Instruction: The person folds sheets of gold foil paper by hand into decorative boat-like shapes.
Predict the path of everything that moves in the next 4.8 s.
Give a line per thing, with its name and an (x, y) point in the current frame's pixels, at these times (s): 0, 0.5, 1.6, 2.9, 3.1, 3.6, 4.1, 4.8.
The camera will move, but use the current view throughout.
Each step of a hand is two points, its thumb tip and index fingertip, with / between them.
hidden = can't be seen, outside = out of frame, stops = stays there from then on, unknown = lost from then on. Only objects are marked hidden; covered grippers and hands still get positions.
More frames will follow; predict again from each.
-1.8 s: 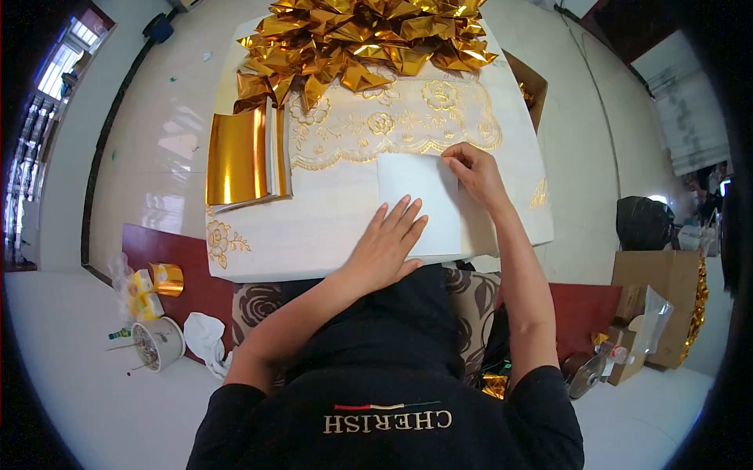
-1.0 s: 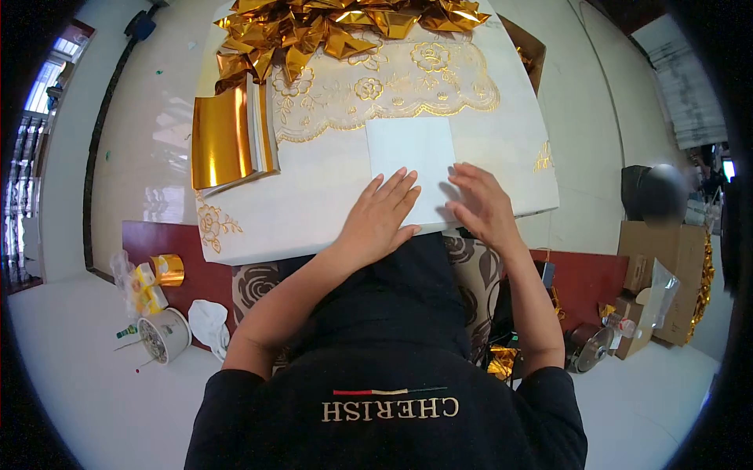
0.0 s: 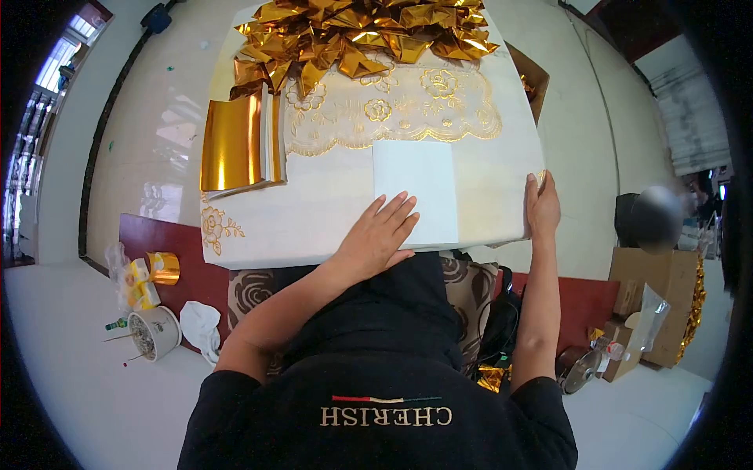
gold foil sheet with white back: (415, 193) (406, 205) (407, 198) (408, 179) stops
left hand: (410, 254)/(415, 215) (395, 265)/(403, 227) (397, 257)/(403, 223) (380, 186)/(366, 151) (381, 181)/(366, 146) (376, 177)/(367, 140) (397, 211)/(397, 178) (398, 210)/(397, 176)
right hand: (531, 176)/(547, 172) (529, 199)/(546, 197) (531, 197)/(545, 192) (443, 180)/(450, 177) (442, 180)/(450, 178) (443, 172)/(452, 172) (444, 171)/(451, 171) (444, 171)/(453, 163)

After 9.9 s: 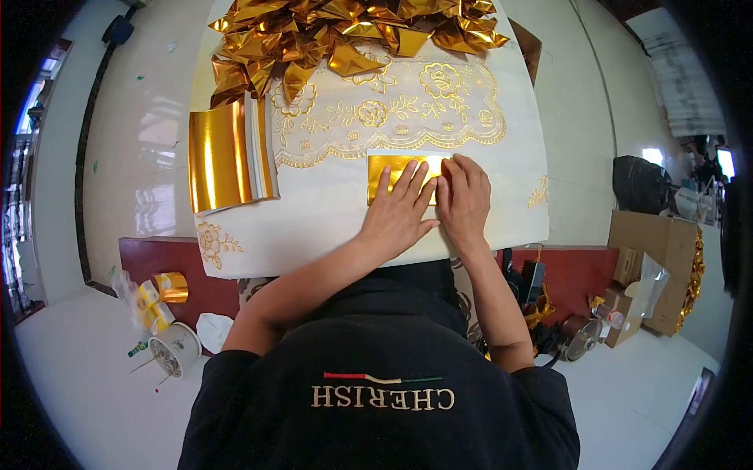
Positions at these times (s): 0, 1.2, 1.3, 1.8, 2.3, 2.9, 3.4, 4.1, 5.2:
left hand: (433, 224)/(432, 180) (375, 245)/(381, 198) (374, 245)/(381, 200) (373, 243)/(381, 200) (393, 246)/(396, 203) (376, 237)/(378, 202) (369, 210)/(373, 199) (374, 205)/(373, 193) (375, 182)/(366, 182)
right hand: (443, 179)/(450, 163) (435, 185)/(441, 164) (406, 211)/(407, 186) (424, 236)/(422, 207) (441, 234)/(444, 207) (442, 233)/(444, 206) (442, 223)/(443, 203) (444, 200)/(449, 193) (442, 181)/(451, 181)

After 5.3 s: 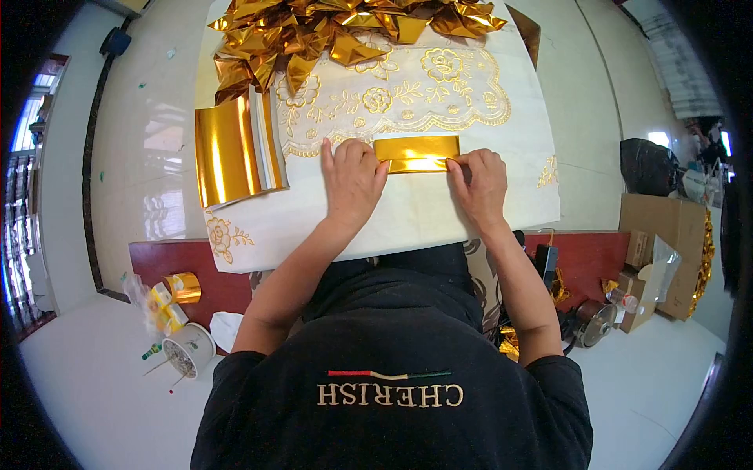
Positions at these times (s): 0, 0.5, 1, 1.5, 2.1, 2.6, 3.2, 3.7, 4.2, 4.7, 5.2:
left hand: (383, 167)/(374, 167) (394, 171)/(398, 149) (441, 211)/(438, 166) (421, 210)/(416, 169) (388, 196)/(387, 165) (383, 176)/(382, 164) (383, 151)/(379, 144) (383, 152)/(379, 144) (383, 152)/(382, 142) (439, 192)/(433, 147) (429, 187)/(431, 148)
right hand: (451, 164)/(460, 163) (450, 163)/(459, 163) (451, 163)/(459, 163) (435, 179)/(437, 160) (444, 192)/(446, 160) (449, 171)/(447, 158) (448, 150)/(449, 139) (444, 145)/(447, 136) (443, 144)/(448, 136) (444, 145)/(449, 137) (426, 172)/(426, 143)

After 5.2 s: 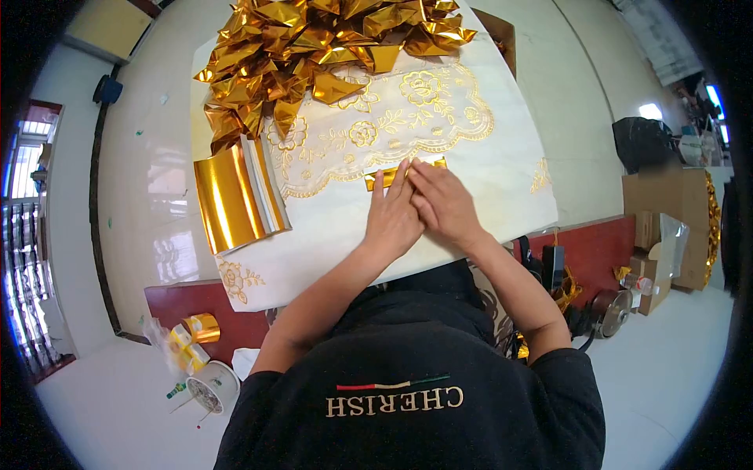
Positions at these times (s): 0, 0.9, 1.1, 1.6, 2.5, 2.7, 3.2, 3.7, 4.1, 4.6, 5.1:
gold foil sheet with white back: (404, 172) (407, 172) (411, 170) (405, 174) (401, 174) (401, 178) (420, 205) (428, 202) (392, 216) (372, 218) (400, 202)
right hand: (417, 198)/(413, 169) (438, 193)/(443, 159) (386, 221)/(383, 183) (443, 200)/(445, 169) (432, 192)/(434, 161) (428, 197)/(433, 166) (430, 207)/(436, 182) (429, 219)/(440, 189) (414, 223)/(407, 207) (385, 235)/(389, 215) (424, 185)/(424, 176)

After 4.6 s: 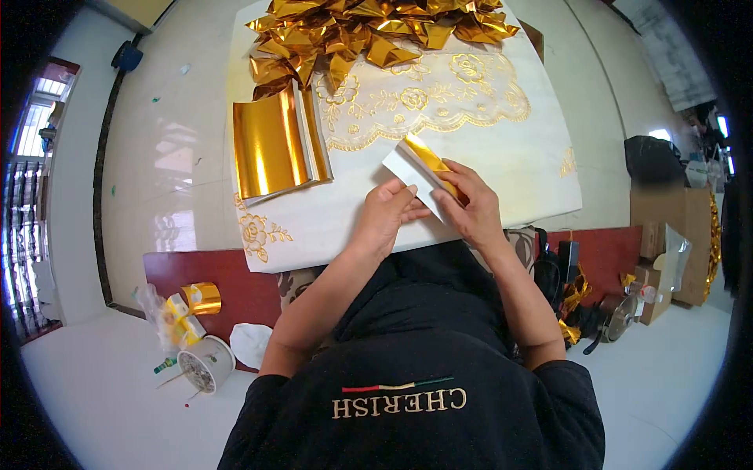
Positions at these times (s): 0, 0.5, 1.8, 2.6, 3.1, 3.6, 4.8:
gold foil sheet with white back: (422, 175) (450, 164) (461, 168) (462, 174) (461, 171) (459, 165) (460, 164)
left hand: (414, 187)/(419, 188) (436, 190)/(441, 193) (424, 154)/(409, 130) (433, 168)/(425, 137) (445, 208)/(444, 188) (435, 184)/(428, 181) (474, 222)/(465, 179)
right hand: (436, 192)/(440, 175) (476, 149)/(474, 143) (476, 157)/(472, 154) (478, 192)/(475, 175) (477, 206)/(479, 180) (478, 175)/(487, 170) (475, 208)/(472, 179)

